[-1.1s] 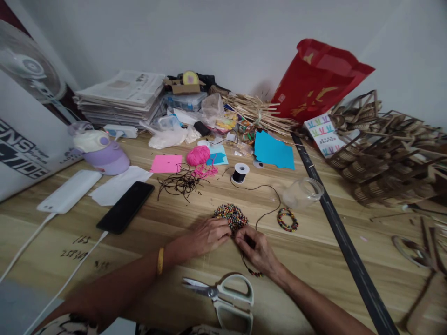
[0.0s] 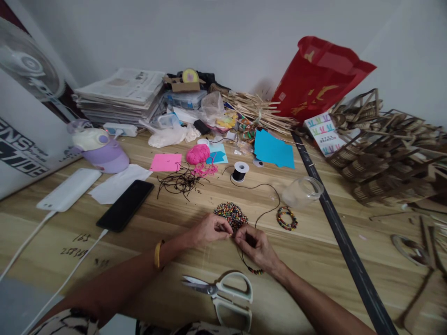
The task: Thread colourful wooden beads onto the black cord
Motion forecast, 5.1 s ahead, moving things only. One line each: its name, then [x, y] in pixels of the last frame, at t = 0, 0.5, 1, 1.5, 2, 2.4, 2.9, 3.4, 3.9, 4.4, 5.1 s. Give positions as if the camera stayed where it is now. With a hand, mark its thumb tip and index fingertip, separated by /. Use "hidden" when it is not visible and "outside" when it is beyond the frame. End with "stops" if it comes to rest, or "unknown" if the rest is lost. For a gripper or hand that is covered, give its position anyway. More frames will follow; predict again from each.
right hand: [236, 238]/[238, 244] [235, 237]/[238, 243] [235, 238]/[237, 243] [235, 238]/[237, 243] [233, 242]/[236, 242] [233, 244]/[234, 245] [232, 251]/[235, 247] [234, 241]/[235, 246] [233, 242]/[235, 245] [233, 241]/[236, 246] [234, 238]/[238, 244]

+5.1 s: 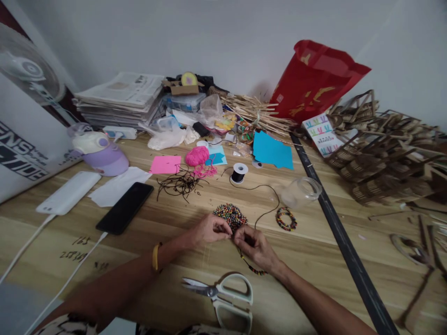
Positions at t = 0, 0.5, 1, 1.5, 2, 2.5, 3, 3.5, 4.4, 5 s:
black cord strung with colourful beads: [249, 267] [250, 267] [249, 267] [249, 268] [249, 269] [246, 264] [239, 253] [241, 251] [244, 254] [245, 253]
left hand: [229, 238]/[232, 237] [231, 240]/[231, 239] [232, 242]/[232, 240] [232, 244]/[232, 242] [232, 243]/[232, 244] [235, 242]/[229, 240] [232, 244]/[230, 242] [231, 242]/[229, 242] [223, 231]/[221, 235] [226, 232]/[226, 232]
right hand: [234, 239]/[238, 245] [234, 240]/[238, 246] [234, 240]/[237, 246] [234, 242]/[237, 246] [232, 244]/[234, 245] [231, 259]/[235, 253] [232, 249]/[236, 246] [235, 242]/[235, 244] stops

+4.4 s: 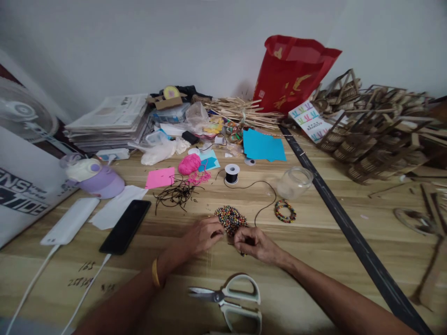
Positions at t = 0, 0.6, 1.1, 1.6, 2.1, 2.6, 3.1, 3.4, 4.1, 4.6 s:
black cord strung with colourful beads: [243, 254] [245, 253] [254, 254] [254, 253] [248, 252] stops
left hand: [222, 235]/[222, 239] [225, 235]/[226, 235] [234, 238]/[231, 234] [235, 240]/[231, 235] [235, 243]/[232, 239] [235, 243]/[231, 239] [234, 244]/[231, 240] [234, 244]/[232, 240] [236, 246]/[231, 241] [234, 244]/[230, 243]
right hand: [234, 246]/[240, 250] [235, 244]/[239, 247] [238, 240]/[241, 240] [238, 238]/[242, 241] [236, 241]/[241, 244] [236, 242]/[241, 244] [235, 243]/[239, 244] stops

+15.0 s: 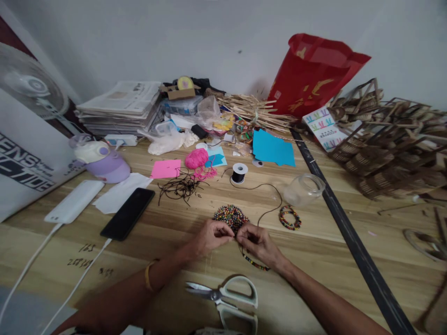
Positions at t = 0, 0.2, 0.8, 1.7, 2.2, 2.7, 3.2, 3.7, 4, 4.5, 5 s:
left hand: [233, 241]/[234, 239] [233, 241]/[234, 240] [235, 243]/[233, 241] [235, 242]/[234, 244] [235, 241]/[232, 242] [235, 242]/[233, 243] [235, 242]/[232, 243] [235, 243]/[233, 244] [234, 240]/[233, 242] [228, 228]/[228, 231] [230, 235]/[232, 239]
right hand: [237, 238]/[240, 244] [236, 238]/[240, 244] [235, 243]/[239, 245] [235, 243]/[237, 245] [235, 245]/[240, 250] [235, 247]/[237, 247] [235, 245]/[238, 245] [235, 243]/[237, 245] [235, 242]/[239, 246] [241, 232]/[243, 236] [244, 230]/[245, 233]

